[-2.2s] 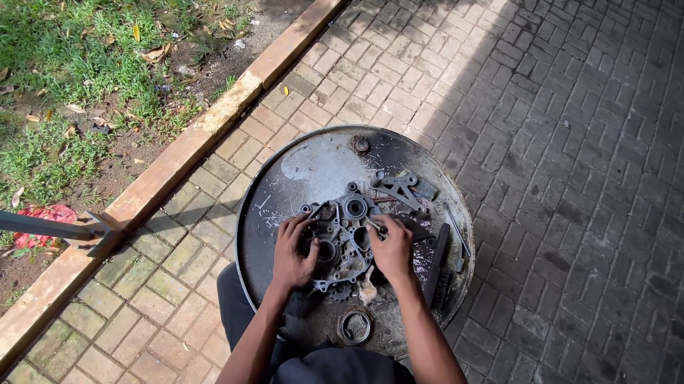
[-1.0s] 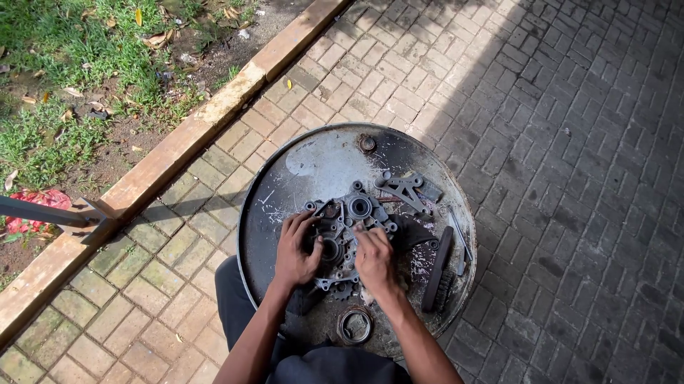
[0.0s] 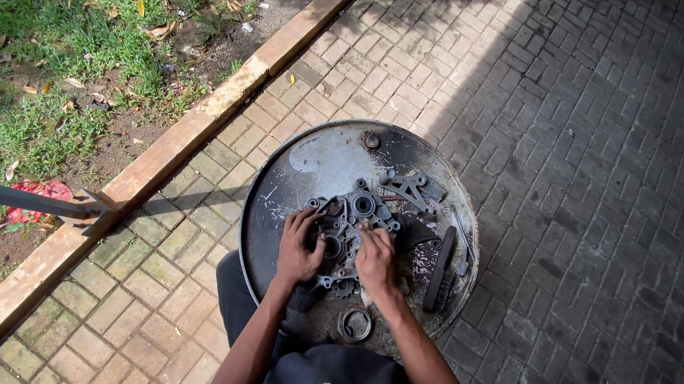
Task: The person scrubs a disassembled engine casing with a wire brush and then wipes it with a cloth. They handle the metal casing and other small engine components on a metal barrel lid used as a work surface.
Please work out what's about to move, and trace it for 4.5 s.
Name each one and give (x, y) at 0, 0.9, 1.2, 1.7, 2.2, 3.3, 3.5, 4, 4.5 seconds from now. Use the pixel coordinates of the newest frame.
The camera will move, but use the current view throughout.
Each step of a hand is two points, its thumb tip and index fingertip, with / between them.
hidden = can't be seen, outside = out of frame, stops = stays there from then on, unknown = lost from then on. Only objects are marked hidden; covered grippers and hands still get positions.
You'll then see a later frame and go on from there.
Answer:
small piece of grey sandpaper: (362, 224) hidden hidden (328, 246) (337, 254) (339, 251) (339, 259) (326, 260) (342, 270)
left hand: (324, 235)/(324, 216) (293, 226)/(299, 220) (293, 226)/(296, 219) (287, 225)/(295, 220) stops
right hand: (363, 236)/(358, 231) (337, 238)/(325, 236) (341, 235)/(330, 226) (332, 259)/(323, 250) (336, 266)/(335, 257) (336, 258)/(332, 250) (337, 266)/(330, 256) (333, 274)/(329, 275) (324, 270)/(325, 274)

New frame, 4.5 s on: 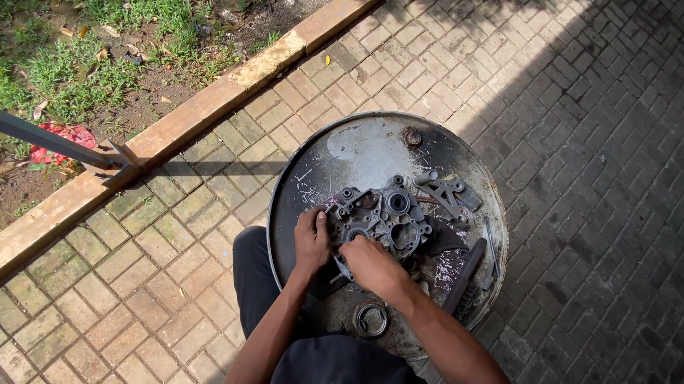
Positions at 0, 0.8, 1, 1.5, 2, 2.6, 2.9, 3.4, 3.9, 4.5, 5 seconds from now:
grey metal engine casing: (377, 228) (376, 232) (377, 232) (388, 240) (402, 256) (403, 232) (404, 243) (397, 253) (398, 257) (401, 248) (399, 246)
small piece of grey sandpaper: (370, 267) (394, 287) (396, 293) (416, 289) (440, 250) (436, 236) (441, 240) (423, 248) (418, 245) (437, 221) (437, 266)
left hand: (320, 212)/(328, 211) (323, 217)/(326, 218) (318, 240)/(320, 246) (348, 264)/(344, 259) (376, 259)/(375, 262) (385, 242)/(364, 218) (398, 267)/(379, 242) (395, 278)/(378, 255) (397, 274)/(381, 254) (388, 258)/(376, 234) (387, 249)/(370, 225)
right hand: (350, 264)/(351, 268) (387, 298)/(383, 288) (394, 296)/(390, 284) (419, 280)/(417, 276) (438, 251)/(430, 245) (438, 245)/(433, 235) (450, 250)/(438, 235) (416, 257)/(419, 244) (412, 253)/(410, 243) (433, 228)/(441, 212) (438, 267)/(440, 255)

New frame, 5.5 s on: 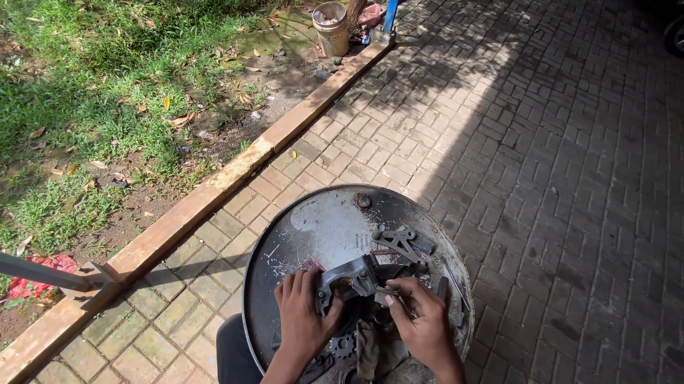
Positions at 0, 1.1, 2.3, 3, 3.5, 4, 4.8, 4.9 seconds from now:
grey metal engine casing: (351, 286) (339, 278) (345, 284) (323, 280) (316, 288) (334, 289) (352, 287) (354, 286)
small piece of grey sandpaper: (386, 295) (351, 273) (378, 325) (389, 343) (357, 321) (380, 309) (396, 295) (397, 301)
left hand: (340, 294)/(322, 274) (323, 303)/(312, 268) (343, 295)/(317, 285) (319, 260)/(307, 256) (303, 271)/(289, 268) (339, 305)/(327, 295) (376, 302)/(359, 288) (376, 302)/(359, 288)
right hand: (388, 300)/(387, 285) (352, 280)/(349, 271) (377, 328)/(376, 322) (389, 345)/(384, 337) (352, 325)/(352, 313) (374, 312)/(379, 308) (392, 292)/(399, 300) (389, 308)/(393, 315)

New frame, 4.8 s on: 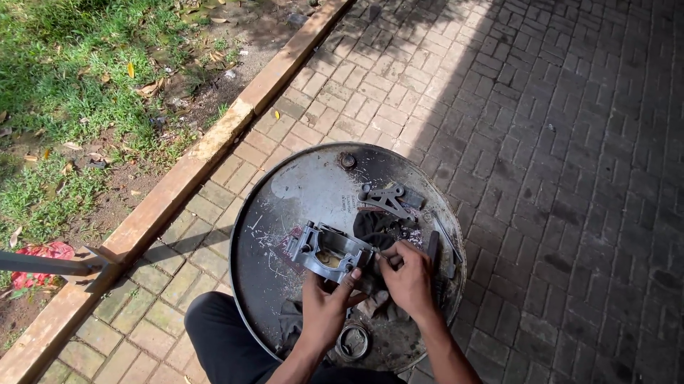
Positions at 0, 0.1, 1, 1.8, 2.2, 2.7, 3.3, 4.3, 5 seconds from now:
grey metal engine casing: (333, 257) (335, 256) (341, 252) (341, 246) stops
small piece of grey sandpaper: (383, 259) (385, 265) (386, 261) (385, 250) (388, 239) (386, 251) (383, 250) (382, 247) (386, 240)
right hand: (378, 256)/(386, 263) (377, 272)/(380, 279) (376, 272)/(377, 275) (378, 258)/(382, 264) (380, 242)/(387, 251) (378, 256)/(384, 266) (378, 256)/(381, 262) (377, 249)/(384, 259) (378, 241)/(387, 248)

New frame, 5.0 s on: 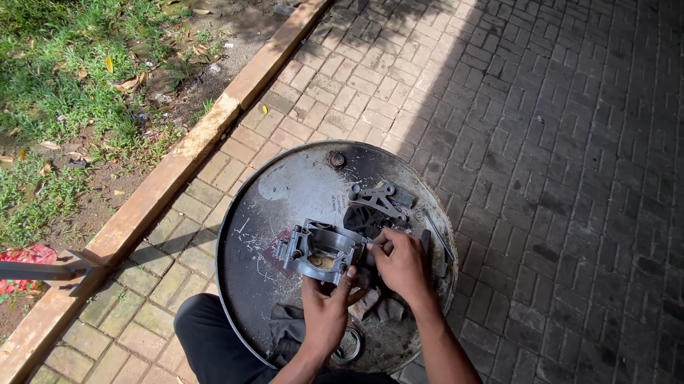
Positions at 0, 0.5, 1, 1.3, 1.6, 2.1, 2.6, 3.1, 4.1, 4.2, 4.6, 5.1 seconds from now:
grey metal engine casing: (325, 254) (328, 255) (330, 255) (330, 256) (329, 257) (325, 254) (322, 253) (323, 256) (322, 254) (320, 254) (316, 251) (300, 270)
small piece of grey sandpaper: (376, 244) (375, 253) (376, 253) (376, 251) (375, 244) (396, 232) (368, 252) (371, 247) (370, 236) (369, 247) (364, 259) (352, 267)
left hand: (352, 270)/(334, 255) (354, 271)/(334, 256) (354, 271)/(336, 259) (354, 272)/(336, 259) (352, 271)/(335, 260) (336, 266)/(316, 252) (338, 270)/(318, 256) (343, 272)/(327, 258) (343, 270)/(331, 260) (338, 270)/(324, 259) (331, 271)/(317, 258) (300, 272)/(290, 265)
right hand: (368, 246)/(377, 252) (368, 253)/(376, 262) (369, 259)/(380, 268) (368, 252)/(378, 263) (368, 241)/(379, 249) (395, 236)/(398, 228) (363, 254)/(367, 253) (365, 249)/(368, 253) (363, 235)/(365, 239) (359, 248)/(362, 253) (361, 268)/(358, 273) (348, 271)/(345, 244)

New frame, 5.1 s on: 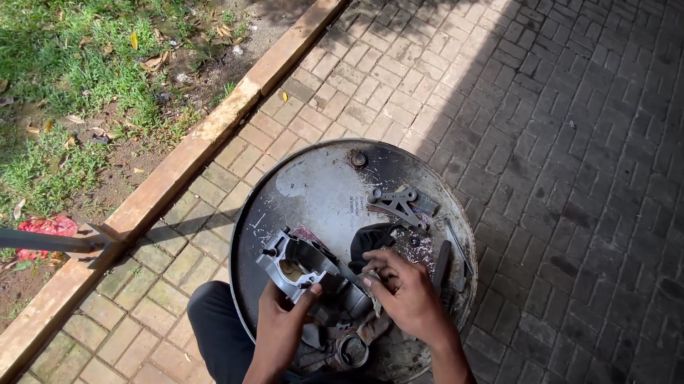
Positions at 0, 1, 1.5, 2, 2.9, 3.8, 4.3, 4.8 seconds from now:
small piece of grey sandpaper: (370, 281) (354, 275) (355, 272) (357, 276) (353, 283) (354, 280) stops
left hand: (315, 283)/(304, 272) (322, 267)/(311, 255) (323, 268)/(312, 262) (323, 267)/(311, 265) (324, 267)/(310, 268) (323, 268)/(311, 267) (323, 269)/(312, 261) (322, 269)/(311, 260)
right hand: (365, 285)/(363, 256) (358, 273)/(351, 278) (360, 273)/(350, 281) stops

